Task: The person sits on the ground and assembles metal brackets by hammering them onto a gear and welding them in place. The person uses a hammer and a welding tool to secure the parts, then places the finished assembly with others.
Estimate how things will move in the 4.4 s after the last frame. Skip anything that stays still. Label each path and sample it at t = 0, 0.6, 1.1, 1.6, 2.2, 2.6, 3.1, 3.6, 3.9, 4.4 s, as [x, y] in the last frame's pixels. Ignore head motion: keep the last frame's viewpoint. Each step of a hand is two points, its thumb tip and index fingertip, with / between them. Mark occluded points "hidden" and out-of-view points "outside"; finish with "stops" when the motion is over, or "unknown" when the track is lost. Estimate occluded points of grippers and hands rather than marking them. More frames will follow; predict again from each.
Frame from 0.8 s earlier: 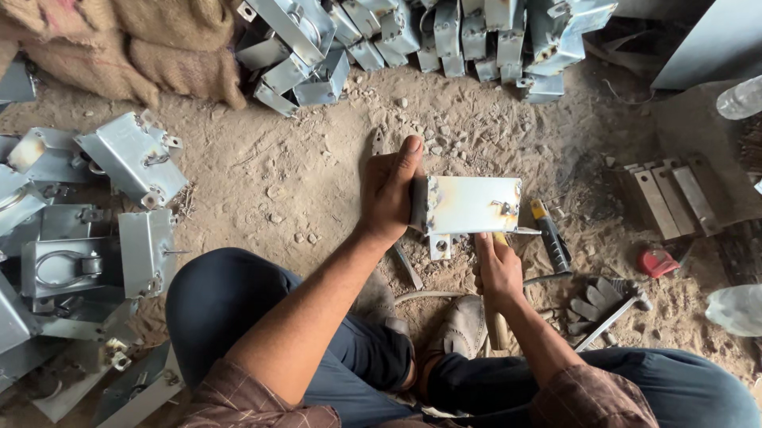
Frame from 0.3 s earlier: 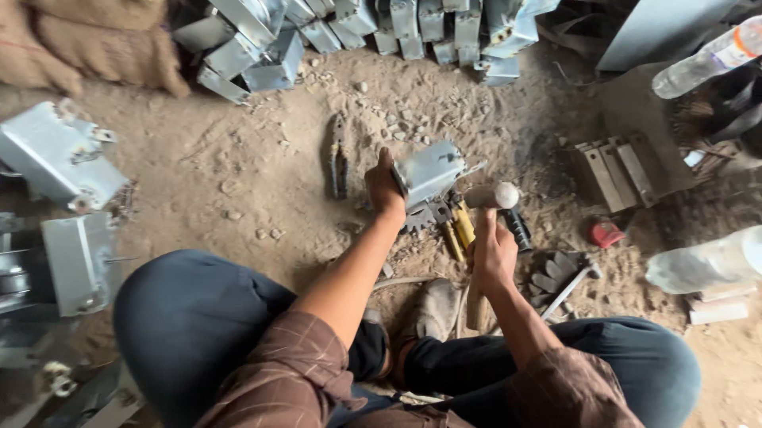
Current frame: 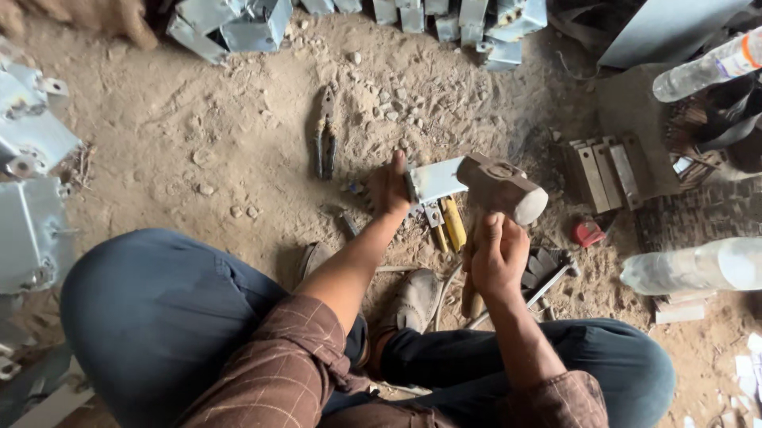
galvanized steel box bracket: [438, 182] [453, 179] [443, 186] [438, 192] [438, 195] [439, 194] [426, 178] [397, 171] stops
wooden-handled hammer: [494, 208] [463, 220] [462, 210] [459, 200] [456, 190] [456, 188] [525, 195] [537, 219] [491, 220] [466, 217]
left hand: [402, 151]/[413, 175] [406, 153]/[419, 186] [403, 150]/[421, 184] [408, 153]/[421, 185] [405, 156]/[422, 188] [407, 158]/[421, 191] [385, 138]/[408, 165] [388, 156]/[373, 149] [395, 166]/[389, 160] [393, 164]/[386, 161]
right hand: [496, 217]/[480, 240] [458, 224]/[456, 253] [454, 213]/[449, 238] [458, 205]/[452, 228] [455, 195]/[449, 221] [449, 193]/[446, 211] [524, 201]/[503, 227] [540, 219]/[514, 244] [483, 218]/[472, 244] [460, 219]/[459, 233]

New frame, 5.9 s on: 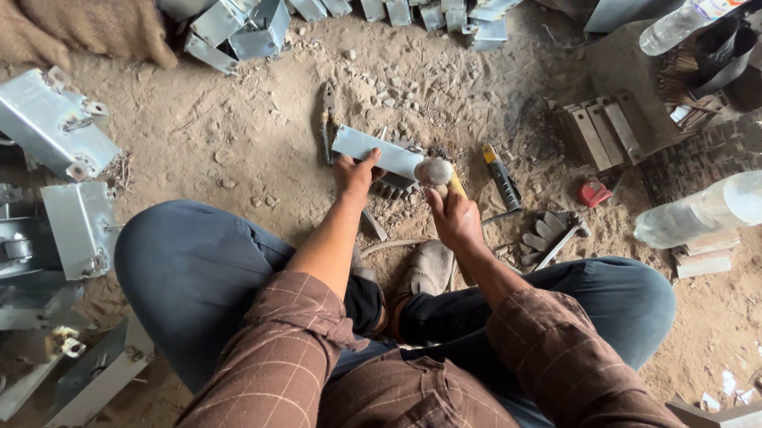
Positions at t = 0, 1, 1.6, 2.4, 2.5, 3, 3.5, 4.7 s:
galvanized steel box bracket: [379, 155] [375, 161] [378, 159] [379, 156] [379, 158] [379, 158] [379, 159] [410, 168]
wooden-handled hammer: [437, 188] [436, 191] [439, 187] [451, 171] [445, 178] [453, 171] [447, 179] [472, 175]
left hand: [376, 150]/[371, 153] [375, 151]/[372, 151] [375, 153]/[369, 158] [376, 153]/[371, 156] [377, 151]/[371, 158] [376, 152]/[370, 156] [378, 152]/[372, 157] [407, 140]/[407, 141]
right hand: [429, 192]/[437, 198] [430, 189]/[442, 193] [432, 186]/[442, 197] [442, 175]/[446, 191] [436, 176]/[445, 194] [443, 172]/[449, 190] [436, 176]/[442, 198] [436, 190]/[463, 187]

